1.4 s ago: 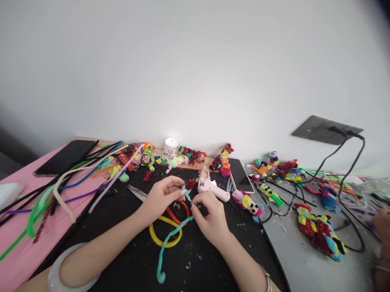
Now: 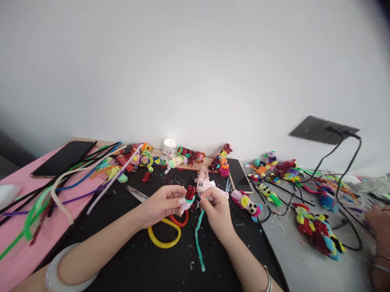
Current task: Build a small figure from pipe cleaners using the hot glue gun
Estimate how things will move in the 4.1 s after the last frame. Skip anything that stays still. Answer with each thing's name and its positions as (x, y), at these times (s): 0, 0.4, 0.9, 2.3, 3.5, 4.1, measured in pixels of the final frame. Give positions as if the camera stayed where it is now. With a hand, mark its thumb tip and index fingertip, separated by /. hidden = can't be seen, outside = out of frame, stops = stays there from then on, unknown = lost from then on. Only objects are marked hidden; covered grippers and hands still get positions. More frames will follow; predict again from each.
right hand: (200, 197)/(202, 203) (197, 199)/(198, 199) (195, 202)/(196, 205) (196, 198)/(198, 202) stops

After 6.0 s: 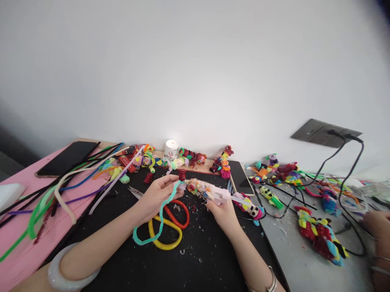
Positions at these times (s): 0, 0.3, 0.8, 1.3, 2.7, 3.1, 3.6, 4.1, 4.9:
red and pink pipe cleaner figure with long teal strand: (180, 185) (181, 185) (180, 185) (180, 185) (188, 192) (189, 195) stops
pale pink hot glue gun: (208, 191) (208, 192) (208, 191) (209, 190) (200, 184) stops
left hand: (180, 183)/(179, 180) (180, 183)/(179, 181) (180, 182)/(178, 181) (180, 182)/(178, 181) (186, 193)/(185, 188) (186, 194)/(187, 191) (188, 196)/(189, 194) (190, 199)/(192, 198) (191, 202)/(187, 193)
right hand: (203, 198)/(201, 188) (203, 199)/(199, 191) (203, 198)/(200, 187) (204, 197)/(201, 188) (200, 203)/(196, 209) (198, 200)/(197, 206) (200, 198)/(200, 203) stops

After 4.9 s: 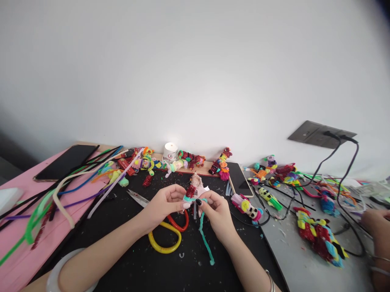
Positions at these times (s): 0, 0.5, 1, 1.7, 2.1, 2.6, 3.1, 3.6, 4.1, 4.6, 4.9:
red and pink pipe cleaner figure with long teal strand: (189, 200) (191, 201) (191, 201) (192, 199) (191, 200) (188, 198) (183, 191) (179, 188) stops
pale pink hot glue gun: (198, 186) (198, 186) (198, 186) (198, 186) (198, 186) (198, 186) (200, 189) (210, 185) (208, 194) stops
left hand: (190, 204)/(186, 195) (191, 206)/(184, 203) (192, 206)/(188, 203) (190, 202)/(190, 200) (190, 204)/(185, 200) (188, 203)/(182, 199) (182, 190)/(178, 188) (180, 188)/(177, 184) stops
right hand: (198, 201)/(200, 203) (196, 202)/(197, 203) (197, 202)/(198, 202) (197, 201)/(199, 203) (196, 202)/(199, 203) (196, 203)/(200, 208) (213, 198)/(210, 186) (209, 196)/(206, 186) (200, 202)/(198, 190) stops

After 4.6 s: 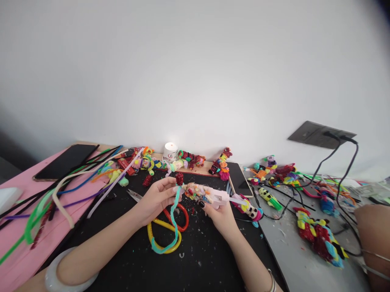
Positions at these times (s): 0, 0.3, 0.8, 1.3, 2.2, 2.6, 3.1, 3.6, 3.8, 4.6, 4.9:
red and pink pipe cleaner figure with long teal strand: (179, 188) (179, 188) (180, 188) (180, 188) (188, 196) (190, 199) (190, 200) (190, 204) stops
pale pink hot glue gun: (207, 194) (207, 194) (208, 193) (205, 190) (198, 186) stops
left hand: (179, 188)/(179, 183) (180, 187)/(179, 183) (180, 187)/(178, 184) (180, 188)/(178, 185) (187, 198)/(185, 192) (188, 200)/(186, 195) (188, 201)/(186, 197) (189, 205)/(188, 202) (189, 207)/(187, 205) (189, 208)/(183, 207) (190, 205)/(187, 208)

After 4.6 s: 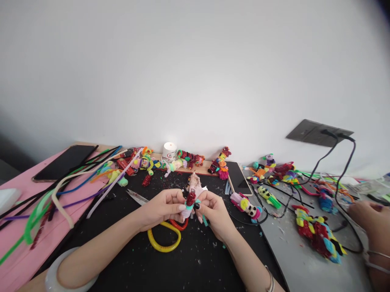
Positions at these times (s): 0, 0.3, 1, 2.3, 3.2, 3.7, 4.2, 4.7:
left hand: (188, 206)/(182, 206) (189, 204)/(186, 206) (191, 206)/(191, 200) (191, 204)/(189, 199) stops

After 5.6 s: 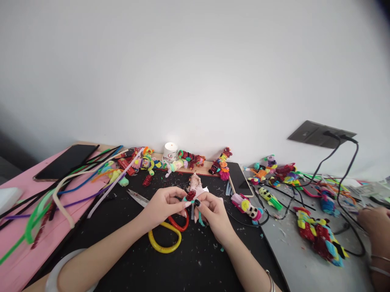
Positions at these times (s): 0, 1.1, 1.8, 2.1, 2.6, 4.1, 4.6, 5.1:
red and pink pipe cleaner figure with long teal strand: (190, 200) (188, 197) (180, 189) (179, 188) (179, 188) (179, 189) (182, 191) (186, 195)
pale pink hot glue gun: (197, 187) (197, 187) (198, 190) (211, 186) (208, 194) (208, 192) (208, 187) (200, 187)
left hand: (190, 203)/(187, 199) (187, 199)/(184, 194) (181, 189)/(181, 186) (181, 187)/(180, 184) (180, 187)/(179, 186) (181, 188)/(179, 186) (182, 191)/(181, 189) (186, 197)/(183, 192)
right hand: (196, 200)/(196, 205) (198, 200)/(198, 208) (207, 203)/(204, 189) (207, 195)/(205, 187) (201, 201)/(199, 189) (203, 198)/(201, 187) (207, 195)/(205, 188) (204, 200)/(202, 196)

